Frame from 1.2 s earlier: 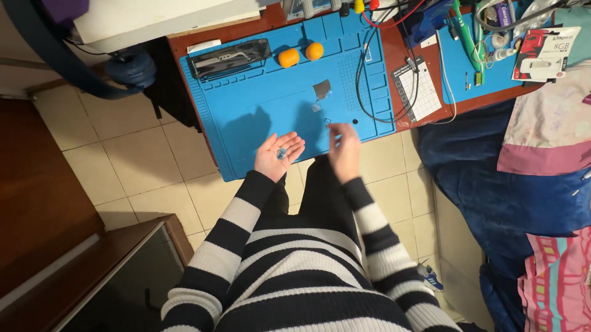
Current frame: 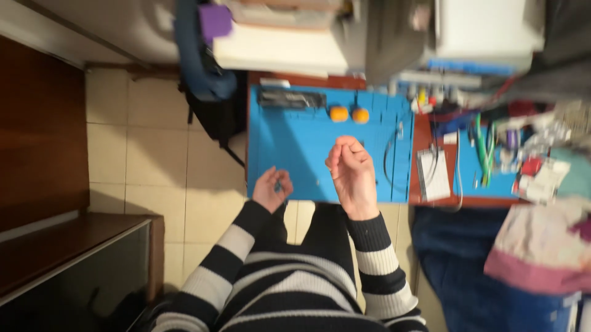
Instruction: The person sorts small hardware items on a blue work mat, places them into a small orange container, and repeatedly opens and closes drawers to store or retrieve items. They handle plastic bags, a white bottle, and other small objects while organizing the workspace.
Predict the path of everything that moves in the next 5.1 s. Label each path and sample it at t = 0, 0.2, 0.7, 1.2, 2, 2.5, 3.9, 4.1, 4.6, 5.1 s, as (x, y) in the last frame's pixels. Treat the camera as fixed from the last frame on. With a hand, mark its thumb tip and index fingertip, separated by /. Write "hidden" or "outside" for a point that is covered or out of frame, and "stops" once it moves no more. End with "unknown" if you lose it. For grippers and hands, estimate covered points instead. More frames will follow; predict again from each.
handful of small hardware pieces: (277, 187) (271, 194) (270, 188) (271, 189) (271, 185) (293, 194) (241, 163) (234, 143) (241, 134) (220, 92)
translucent plastic drawer: hidden (283, 28) (275, 26) (268, 38) (273, 23) (273, 23) (255, 7) outside outside (261, 12)
left hand: (273, 165)/(284, 172) (268, 170)/(277, 180) (265, 165)/(275, 175) (267, 167)/(276, 177) (268, 164)/(277, 174) (293, 172)/(305, 181) (236, 143)/(251, 146) (233, 124)/(246, 129) (239, 105)/(258, 112) (207, 54)/(248, 50)
right hand: (345, 144)/(333, 138) (316, 102)/(298, 95) (300, 46)/(283, 32) (279, 44)/(269, 39) (284, 77)/(283, 32) (364, 206)/(364, 201) (265, 22)/(265, 1) (266, 21)/outside (262, 18)/outside (279, 74)/(274, 28)

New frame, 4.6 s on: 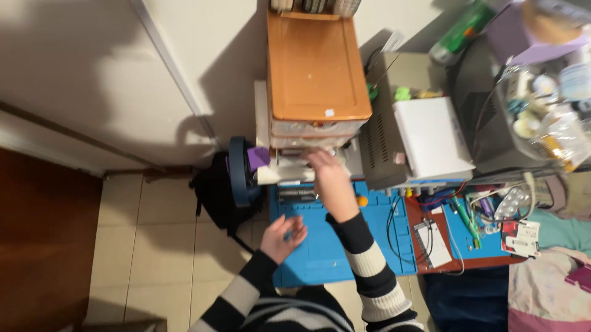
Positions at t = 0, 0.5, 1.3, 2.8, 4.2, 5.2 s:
handful of small hardware pieces: (287, 236) (290, 215) (405, 259) (380, 252) (318, 241) (306, 241)
translucent plastic drawer: (307, 166) (312, 158) (325, 158) (325, 158) hidden hidden
translucent plastic drawer: (311, 141) (311, 141) (311, 141) (311, 141) (320, 149) (324, 150)
left hand: (284, 213)/(299, 216) (280, 191)/(305, 183) (407, 232)/(433, 234) (382, 227)/(405, 221) (314, 213)/(335, 207) (302, 213)/(324, 206)
right hand: (321, 168)/(304, 158) (321, 191)/(316, 162) (431, 278)/(422, 266) (384, 260)/(392, 249) (350, 158)/(328, 151) (341, 189)/(335, 155)

